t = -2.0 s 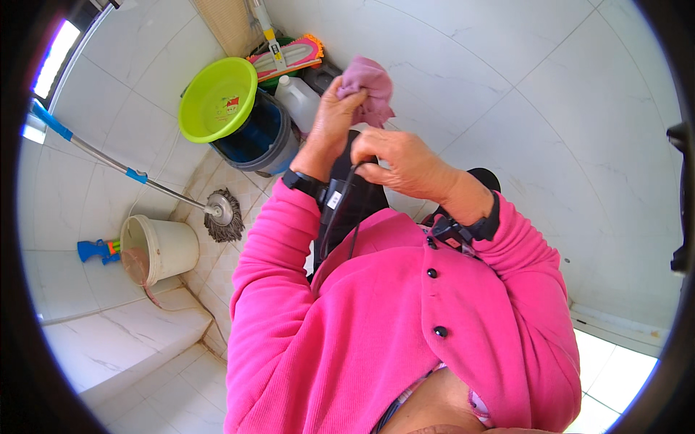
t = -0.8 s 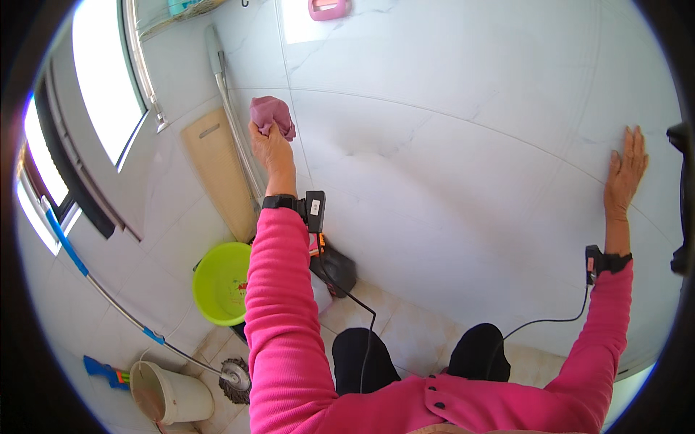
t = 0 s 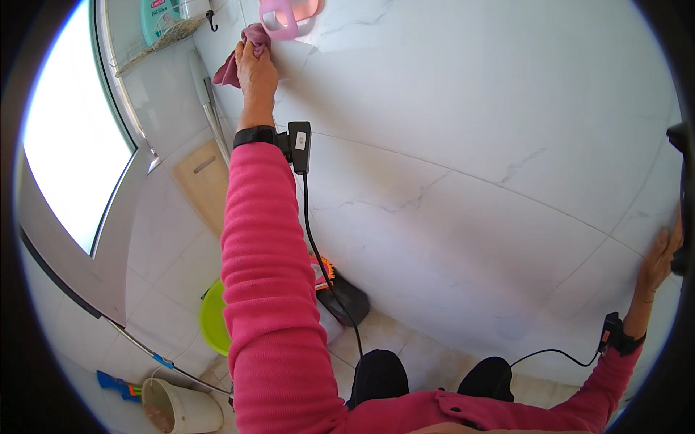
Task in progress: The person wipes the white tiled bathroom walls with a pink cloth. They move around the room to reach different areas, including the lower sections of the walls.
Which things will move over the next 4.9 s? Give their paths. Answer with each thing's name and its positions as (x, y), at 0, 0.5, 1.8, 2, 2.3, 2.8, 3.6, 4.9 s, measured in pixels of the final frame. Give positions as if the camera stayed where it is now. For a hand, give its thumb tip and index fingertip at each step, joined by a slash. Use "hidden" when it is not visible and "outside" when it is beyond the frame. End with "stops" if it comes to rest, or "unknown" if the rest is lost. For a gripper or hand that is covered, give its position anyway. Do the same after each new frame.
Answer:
pink cloth: (243, 54) (281, 56) (282, 129) (270, 143) (323, 162) (603, 232) (381, 194) (658, 277)
left hand: (266, 48)/(257, 35) (306, 59)/(295, 36) (296, 131)/(281, 117) (283, 136)/(271, 132) (352, 152)/(324, 143) (596, 266)/(611, 230) (386, 201)/(389, 184) (643, 300)/(656, 291)
right hand: (664, 232)/(676, 209) (664, 212)/(676, 188) (670, 217)/(685, 189) (674, 210)/(687, 188) (666, 204)/(679, 182) (600, 263)/(603, 238) (390, 220)/(382, 204) (658, 291)/(666, 282)

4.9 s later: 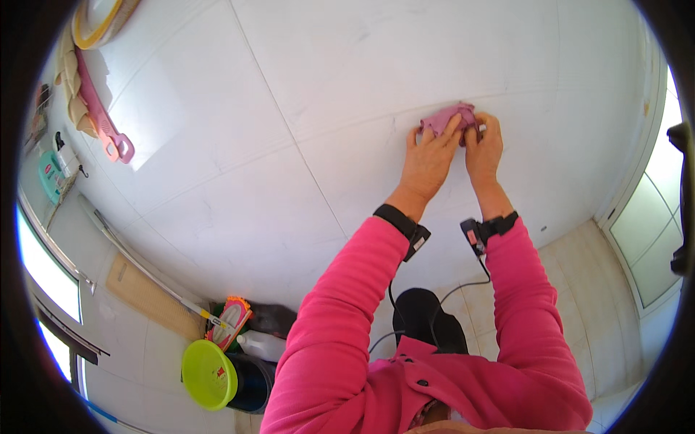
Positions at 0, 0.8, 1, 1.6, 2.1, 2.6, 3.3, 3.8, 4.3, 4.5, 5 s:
pink cloth: (450, 120) (211, 117) (245, 95) (496, 52) outside (214, 40) (546, 67) (224, 58) outside outside outside
left hand: (444, 148)/(455, 131) (229, 154)/(215, 133) (270, 145)/(252, 118) (370, 107)/(361, 66) (264, 99)/(237, 74) (263, 105)/(232, 80) (256, 105)/(226, 81) (257, 112)/(235, 92) (253, 113)/(230, 90) stops
right hand: (469, 128)/(473, 116) (216, 143)/(202, 129) (253, 118)/(241, 105) (478, 58)/(499, 44) outside (235, 42)/(218, 21) (529, 50)/(529, 47) (248, 65)/(235, 48) outside outside outside

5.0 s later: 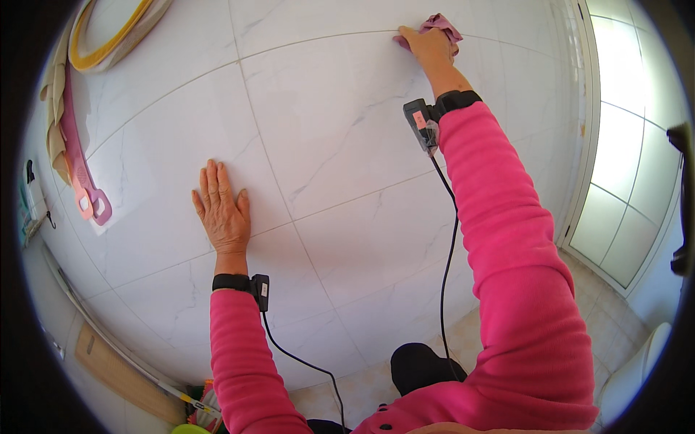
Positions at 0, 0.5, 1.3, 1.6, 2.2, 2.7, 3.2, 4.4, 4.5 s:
pink cloth: (434, 31) (434, 33) (410, 41) (303, 41) (127, 215) (264, 118) (166, 95) (148, 108) (147, 109)
left hand: (238, 191)/(219, 164) (237, 190)/(217, 163) (252, 200)/(228, 169) (261, 240)/(239, 213) (288, 345)/(285, 338) (300, 406)/(298, 404) (319, 408)/(313, 407) (312, 409)/(307, 412) (313, 409)/(308, 412)
right hand: (397, 35)/(418, 38) (396, 35)/(410, 39) (387, 42)/(397, 30) (292, 51)/(303, 23) (135, 208)/(129, 205) (277, 117)/(259, 95) (171, 91)/(158, 72) (125, 126)/(132, 103) (126, 125)/(132, 104)

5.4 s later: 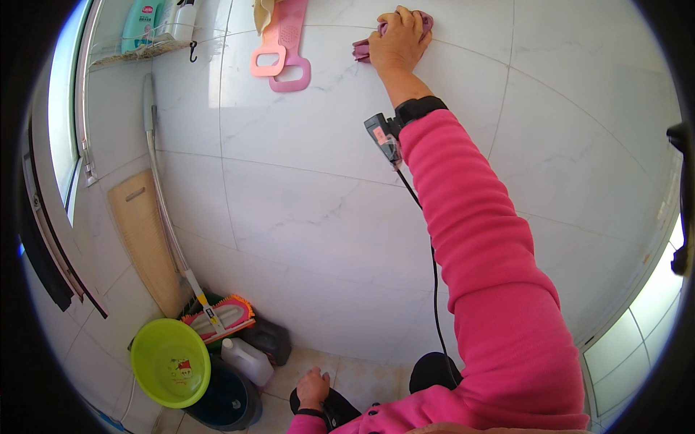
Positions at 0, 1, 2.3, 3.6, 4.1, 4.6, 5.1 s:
pink cloth: (391, 36) (391, 36) (413, 64) (541, 131) (471, 65) (409, 106) (550, 127)
right hand: (373, 32)/(380, 20) (373, 34)/(379, 20) (403, 58)/(409, 34) (541, 125)/(554, 114) (463, 56)/(467, 42) (406, 104)/(402, 94) (549, 118)/(557, 107)

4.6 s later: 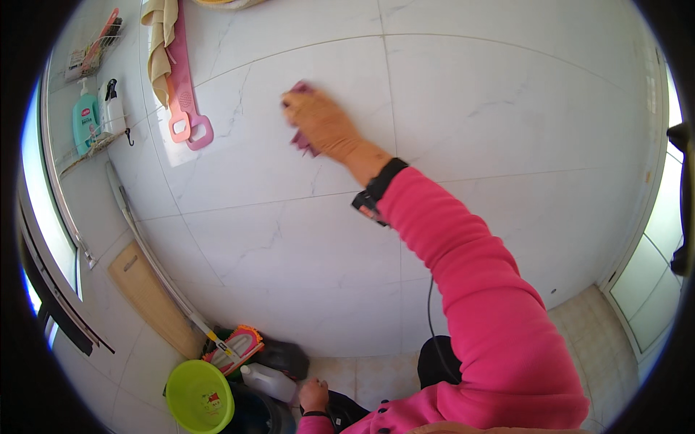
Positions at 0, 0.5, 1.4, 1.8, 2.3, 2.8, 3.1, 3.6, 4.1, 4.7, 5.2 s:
pink cloth: (303, 118) (474, 76) (428, 59) (378, 68) (371, 181) (405, 132) (313, 174) (466, 167) (429, 142) (432, 144) (531, 136)
left hand: (325, 382)/(318, 384) (331, 381)/(324, 381) (326, 382)/(320, 382) (330, 380)/(322, 381) (324, 382)/(318, 383) (331, 380)/(325, 381) (328, 381)/(322, 382) (319, 381)/(314, 383) (326, 380)/(320, 379) (436, 183)/(428, 148) (514, 167)/(520, 133)
right hand: (300, 118)/(293, 111) (469, 67)/(474, 52) (424, 46)/(421, 38) (368, 66)/(368, 50) (371, 187)/(361, 174) (404, 130)/(399, 108) (311, 195)/(294, 183) (464, 167)/(464, 152) (418, 155)/(416, 135) (423, 161)/(426, 135) (526, 136)/(539, 118)

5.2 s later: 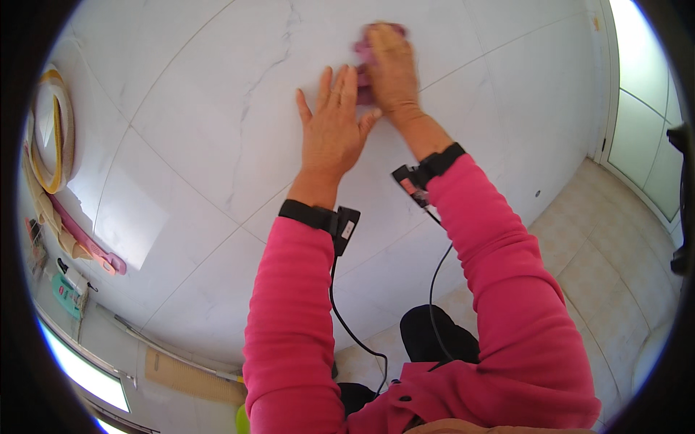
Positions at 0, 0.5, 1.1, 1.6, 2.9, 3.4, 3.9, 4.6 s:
pink cloth: (376, 59) (378, 70) (370, 8) (458, 46) (435, 22) (467, 55) (414, 17) (253, 31)
left hand: (365, 115)/(344, 71) (199, 173)/(168, 161) (194, 179)/(164, 165) unknown
right hand: (371, 61)/(373, 30) (368, 67)/(374, 41) (367, 3)/outside (471, 29)/(467, 33) (439, 17)/outside (465, 50)/(473, 37) (410, 13)/outside (253, 50)/(244, 46)

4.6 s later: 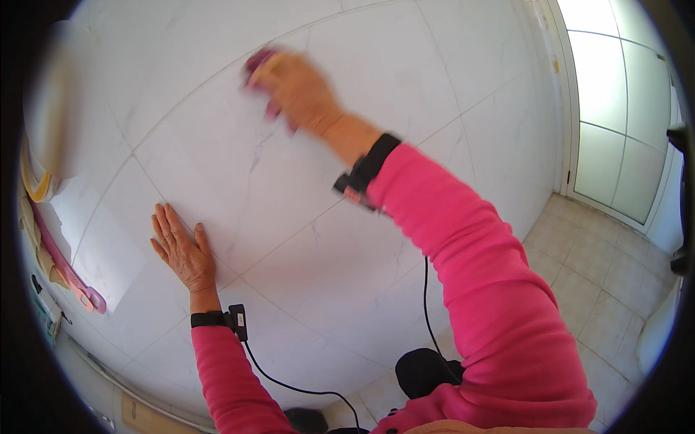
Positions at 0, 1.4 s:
pink cloth: (267, 82) (448, 131)
right hand: (265, 101)/(256, 96) (445, 127)/(446, 117)

